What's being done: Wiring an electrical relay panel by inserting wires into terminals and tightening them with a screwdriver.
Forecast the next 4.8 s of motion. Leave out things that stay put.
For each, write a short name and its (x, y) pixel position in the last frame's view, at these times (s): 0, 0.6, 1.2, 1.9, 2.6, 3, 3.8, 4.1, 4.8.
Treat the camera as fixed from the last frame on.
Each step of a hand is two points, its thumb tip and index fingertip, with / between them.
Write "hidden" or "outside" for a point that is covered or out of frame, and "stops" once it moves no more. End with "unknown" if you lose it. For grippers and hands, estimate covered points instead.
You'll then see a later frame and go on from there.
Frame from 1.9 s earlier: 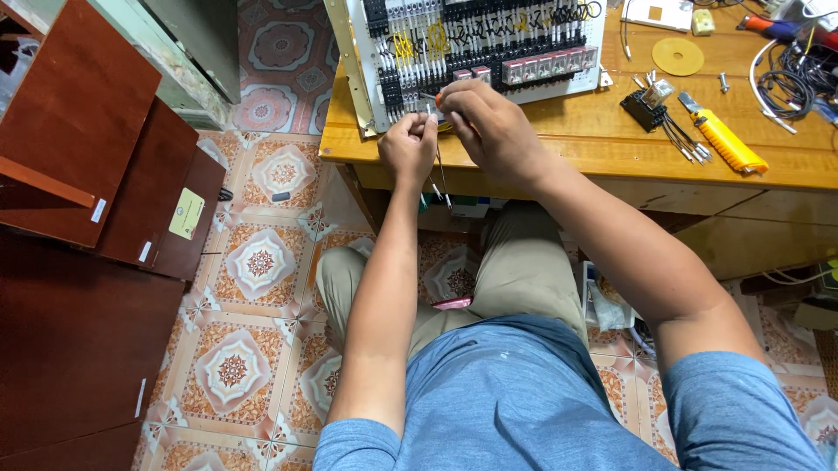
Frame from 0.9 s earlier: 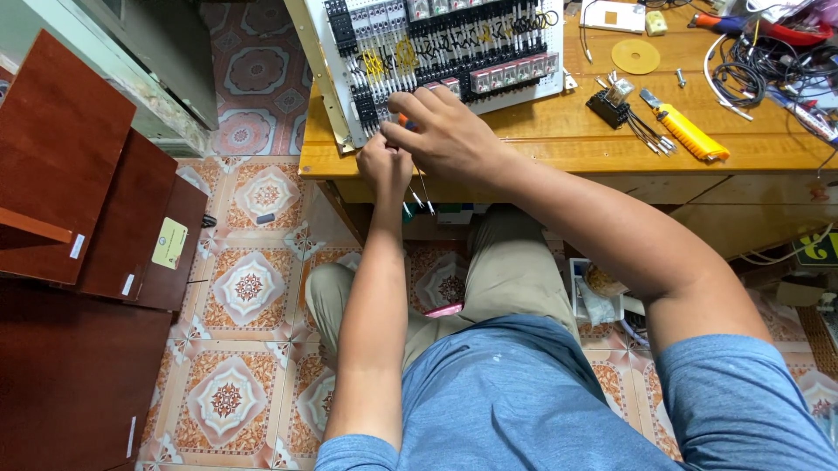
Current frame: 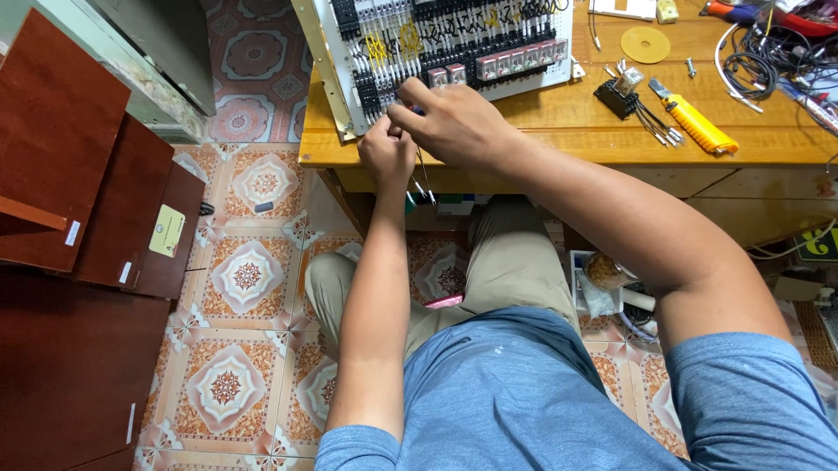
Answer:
orange and blue screwdriver: (415, 110) hidden hidden hidden hidden hidden (404, 96) (406, 100) (409, 101)
left hand: (408, 124)/(405, 142) (405, 119)/(409, 126) stops

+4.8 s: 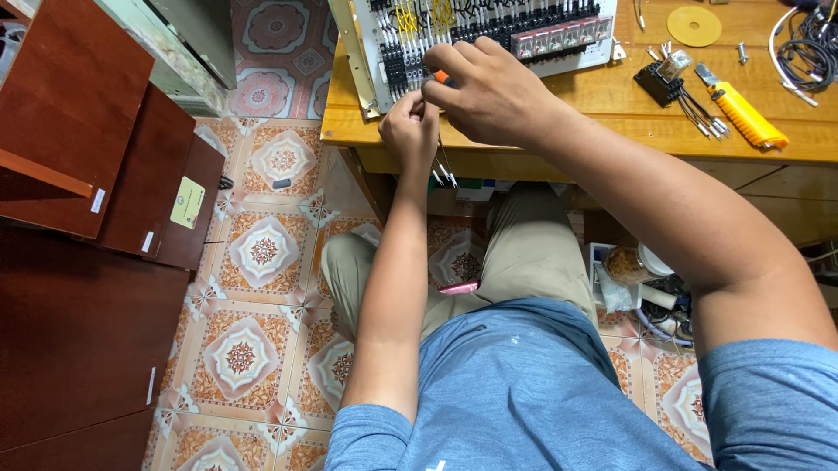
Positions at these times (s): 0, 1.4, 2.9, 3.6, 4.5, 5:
orange and blue screwdriver: (440, 77) (446, 76) (443, 80) hidden (445, 108) (695, 71)
right hand: (444, 95)/(438, 89) (429, 93)/(434, 72) (428, 102)/(422, 63) (418, 105)/(433, 80) (434, 104)/(442, 82) (669, 81)/(680, 75)

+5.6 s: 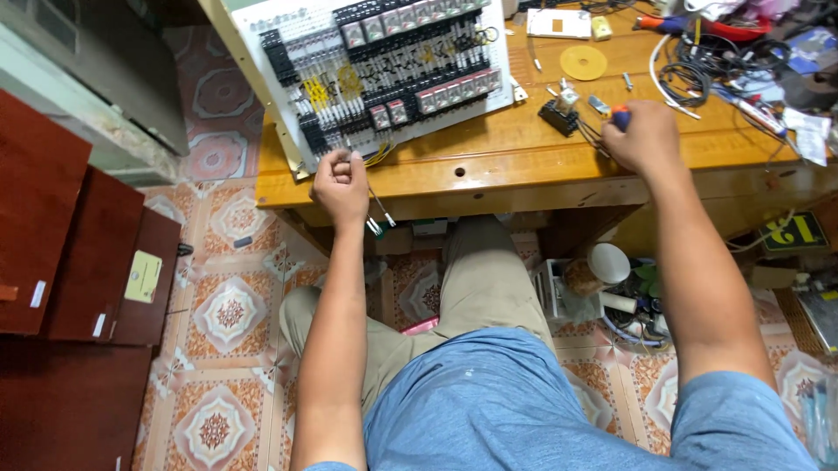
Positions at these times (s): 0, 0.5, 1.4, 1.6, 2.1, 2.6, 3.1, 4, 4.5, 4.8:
orange and blue screwdriver: (621, 118) (519, 191) (438, 142) (386, 141) (366, 138) (358, 139) (349, 140) (350, 134) stops
short black wire with white ends: (602, 140) (439, 138) (375, 182) (374, 184) (371, 185) (378, 195) (373, 194) stops
left hand: (356, 157)/(350, 156) (452, 154)/(448, 141) (372, 158)/(370, 152) (363, 152)/(368, 154) (360, 158)/(369, 164) (360, 158)/(366, 163) (357, 158)/(365, 164) (354, 152)/(368, 158) stops
right hand: (609, 125)/(618, 124) (501, 192)/(503, 187) (422, 156)/(433, 132) (379, 157)/(384, 133) (356, 150)/(362, 129) (352, 162)/(355, 153) (349, 160)/(348, 149) (355, 155)/(353, 142) (366, 155)/(358, 145) (362, 157)/(362, 144)

